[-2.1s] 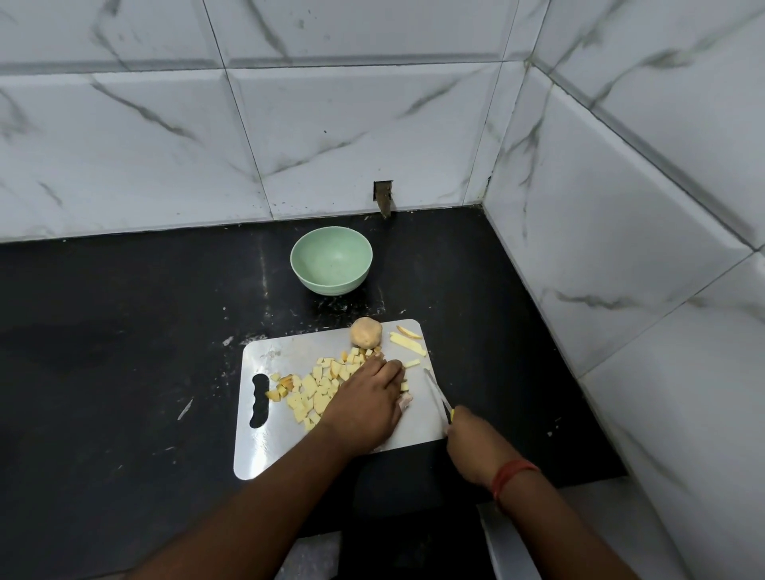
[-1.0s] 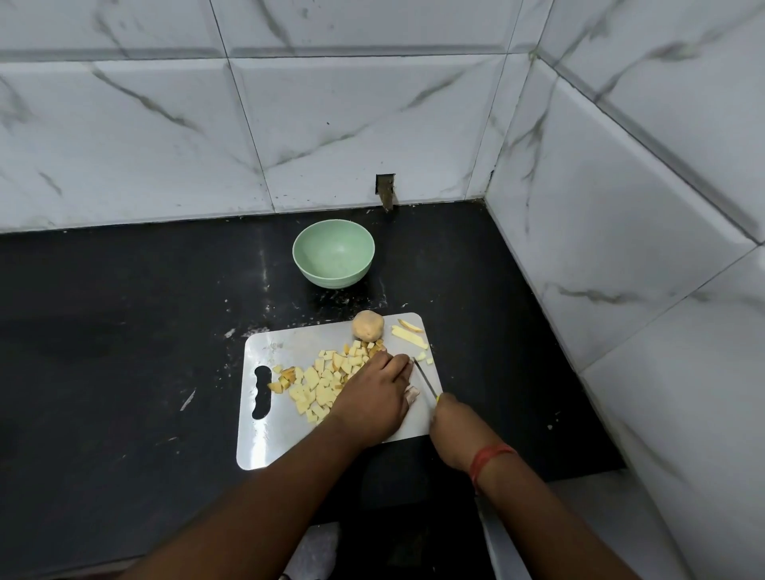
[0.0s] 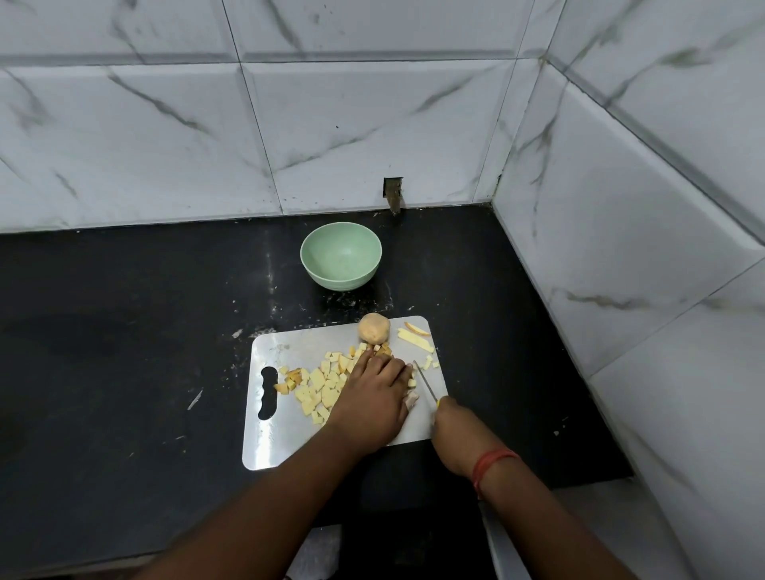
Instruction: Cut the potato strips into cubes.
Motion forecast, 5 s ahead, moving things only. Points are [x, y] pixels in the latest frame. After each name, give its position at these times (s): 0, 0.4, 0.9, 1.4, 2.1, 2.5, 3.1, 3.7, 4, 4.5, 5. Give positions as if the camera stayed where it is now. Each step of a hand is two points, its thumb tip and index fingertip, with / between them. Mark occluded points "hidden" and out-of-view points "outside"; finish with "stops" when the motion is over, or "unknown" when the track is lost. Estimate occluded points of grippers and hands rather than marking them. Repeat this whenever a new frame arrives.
yellow-handled knife: [434, 397] [439, 400] [435, 396] [435, 399] [466, 373] [464, 372] [465, 371] [462, 379] [457, 379] [457, 379] [449, 385]
pale potato strip: [415, 341] [415, 341] [415, 341] [415, 341] [415, 341] [425, 343] [430, 351] [427, 349] [427, 350] [426, 354] [419, 354]
left hand: [413, 394]/[406, 367] [416, 393]/[409, 363] [415, 395]/[408, 364] [415, 393]/[404, 363] [438, 399]/[431, 369] [433, 377]/[419, 341] [435, 387]/[410, 363] [436, 385]/[417, 355] [433, 381]/[417, 340] [429, 384]/[412, 354] [422, 389]/[409, 363]
right hand: [447, 425]/[444, 417] [449, 425]/[447, 420] [449, 423]/[446, 412] [448, 427]/[444, 422] [459, 386]/[461, 400] [457, 387]/[461, 398] [459, 385]/[463, 400] [456, 392]/[457, 402] [451, 391]/[455, 401] [453, 391]/[457, 400] [447, 397]/[453, 397]

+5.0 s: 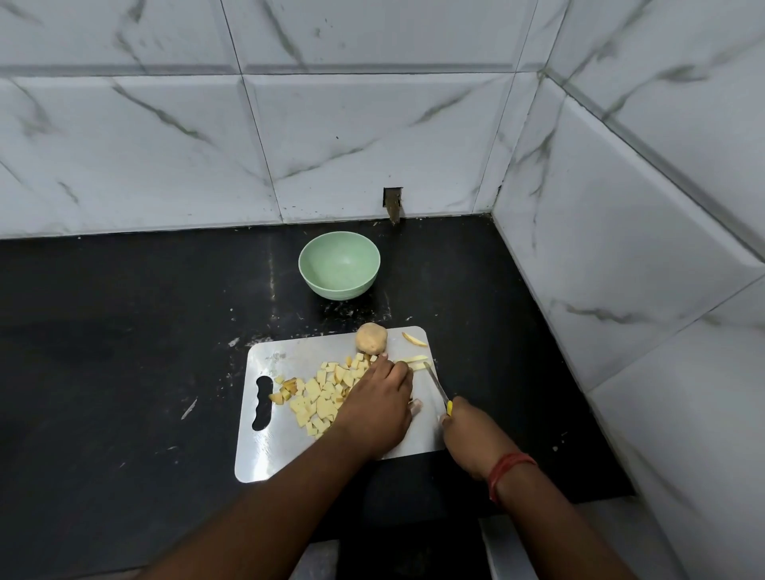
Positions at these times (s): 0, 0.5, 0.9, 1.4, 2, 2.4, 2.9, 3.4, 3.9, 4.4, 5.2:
yellow-handled knife: [446, 398] [440, 395] [444, 407] [434, 397] [439, 400] [429, 399] [434, 403] [426, 399] stops
right hand: [444, 411]/[450, 410] [444, 417]/[446, 409] [452, 433]/[452, 427] [438, 421]/[439, 413] [445, 418]/[446, 415] [435, 423]/[436, 414] [438, 423]/[439, 424] [435, 423]/[434, 416] [440, 423]/[438, 411] [431, 425]/[433, 414] [436, 421]/[435, 413]

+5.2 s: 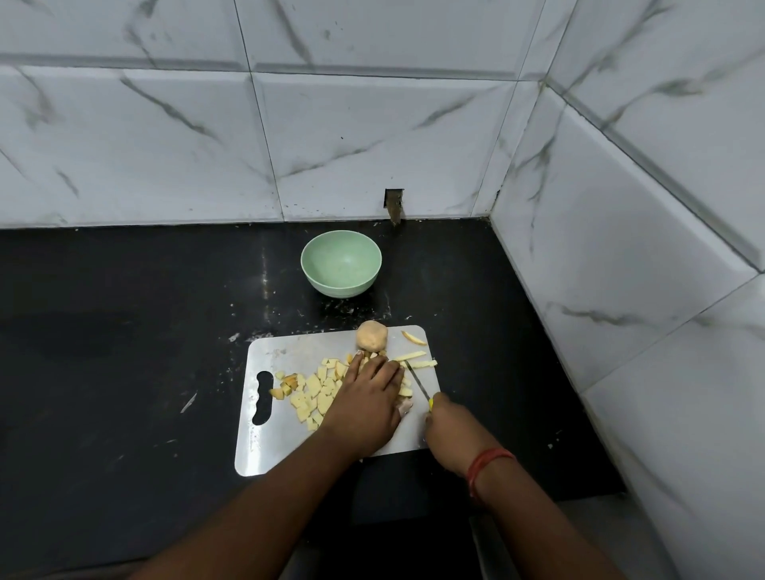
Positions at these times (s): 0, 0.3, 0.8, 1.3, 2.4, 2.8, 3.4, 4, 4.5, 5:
yellow-handled knife: [428, 397] [432, 395] [460, 367] [449, 371] [436, 388] [436, 384] [432, 391] [427, 386] [424, 386] [429, 391]
left hand: [408, 400]/[399, 367] [412, 401]/[403, 371] [438, 403]/[435, 369] [424, 390]/[408, 361] [418, 386]/[403, 365] [417, 387]/[402, 365] [417, 388]/[400, 364] [413, 387]/[401, 357] [414, 388]/[397, 365] [410, 394]/[396, 366]
right hand: [436, 417]/[434, 410] [435, 410]/[436, 409] [454, 379]/[457, 386] [445, 384]/[447, 390] [442, 408]/[444, 399] [444, 404]/[443, 400] [441, 415]/[442, 401] [436, 409]/[435, 398] [432, 409]/[432, 397] [436, 411]/[435, 403]

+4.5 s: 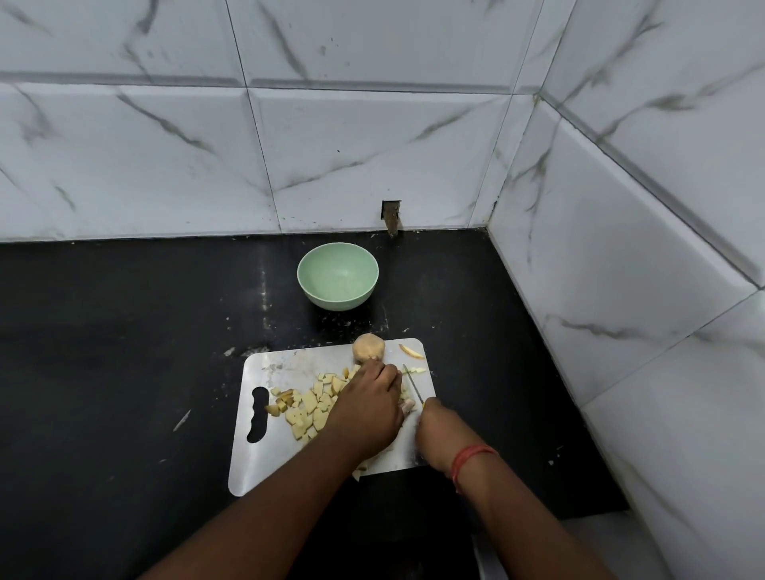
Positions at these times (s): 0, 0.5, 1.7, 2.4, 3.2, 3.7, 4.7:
yellow-handled knife: [422, 401] [427, 406] [426, 413] [417, 405] [437, 392] [450, 385] [431, 393]
curved potato strip with skin: [412, 352] [412, 352] [412, 352] [412, 352] [412, 352] [413, 353] [406, 367]
left hand: [411, 403]/[394, 379] [407, 409]/[394, 381] [404, 403]/[394, 373] [402, 402]/[389, 373] [404, 386]/[403, 359] [414, 386]/[406, 367] [403, 395]/[396, 376]
right hand: [430, 424]/[430, 412] [434, 427]/[433, 418] [430, 434]/[431, 425] [425, 426]/[427, 415] [433, 403]/[434, 408] [446, 398]/[446, 402] [434, 413]/[438, 406]

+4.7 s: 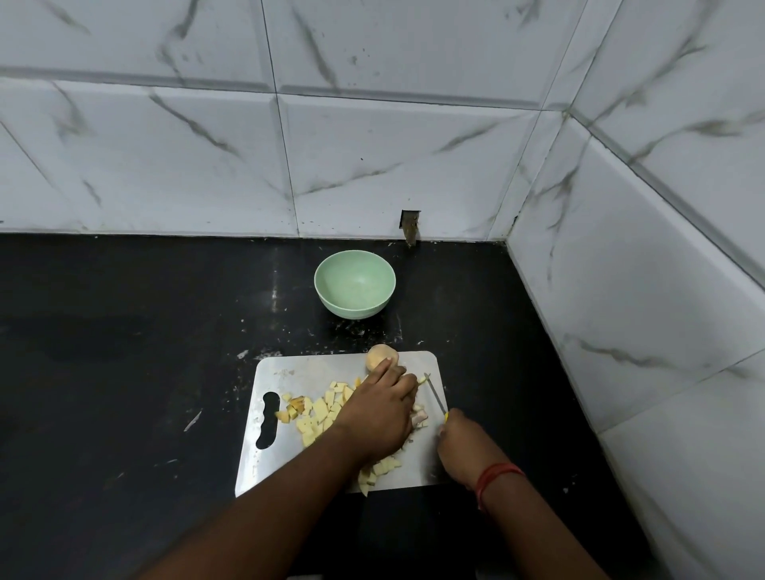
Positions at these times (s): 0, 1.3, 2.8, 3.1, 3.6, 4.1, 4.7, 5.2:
yellow-handled knife: [443, 409] [451, 420] [436, 413] [434, 415] [435, 415] [434, 415] [464, 421] [460, 411]
left hand: [416, 410]/[408, 389] [423, 417]/[409, 382] [424, 416]/[412, 380] [417, 419]/[409, 384] [420, 419]/[410, 382] [421, 416]/[410, 380] [438, 420]/[434, 381] [407, 421]/[409, 397]
right hand: [446, 430]/[449, 422] [453, 437]/[453, 434] [444, 434]/[441, 428] [445, 437]/[441, 429] [444, 437]/[442, 423] [437, 435]/[439, 425] [455, 433]/[458, 449] [453, 421]/[455, 438]

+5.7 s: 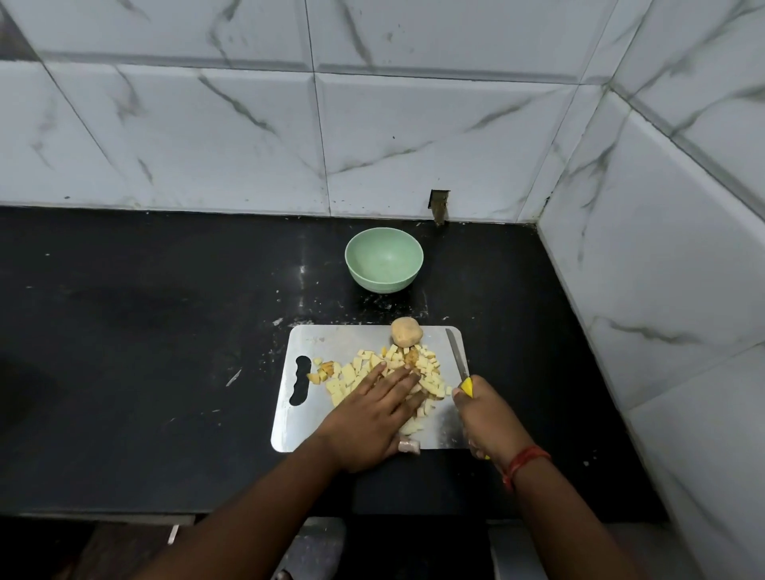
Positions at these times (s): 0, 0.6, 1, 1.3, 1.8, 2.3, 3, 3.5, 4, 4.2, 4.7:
yellow-handled knife: [463, 373] [464, 359] [471, 358] [469, 357] [425, 341] [399, 335] [388, 345] [410, 367] [413, 365] [407, 374] [421, 371]
round uncut potato: [405, 331] [405, 331] [411, 334] [409, 335] [367, 342] [316, 350] [306, 356] [308, 366] [310, 365] [312, 366] [321, 365]
pile of diced potato: [378, 374] [407, 390] [403, 397] [403, 397] [393, 395] [370, 388] stops
left hand: [411, 432]/[417, 388] [408, 392]/[403, 350] [418, 349]/[421, 307] [410, 342]/[419, 316] [373, 355]/[376, 320] [319, 356]/[317, 327] [298, 341]/[307, 334] [297, 355]/[303, 346] [304, 360]/[306, 346] [306, 363]/[306, 347] [318, 360]/[314, 341]
right hand: [456, 386]/[452, 393] [461, 375]/[457, 370] [470, 371]/[461, 368] [464, 371]/[456, 368] [426, 355]/[422, 335] [397, 348]/[394, 329] [387, 356]/[387, 336] [406, 378]/[412, 354] [406, 376]/[417, 351] [400, 386]/[411, 360] [412, 380]/[425, 358]

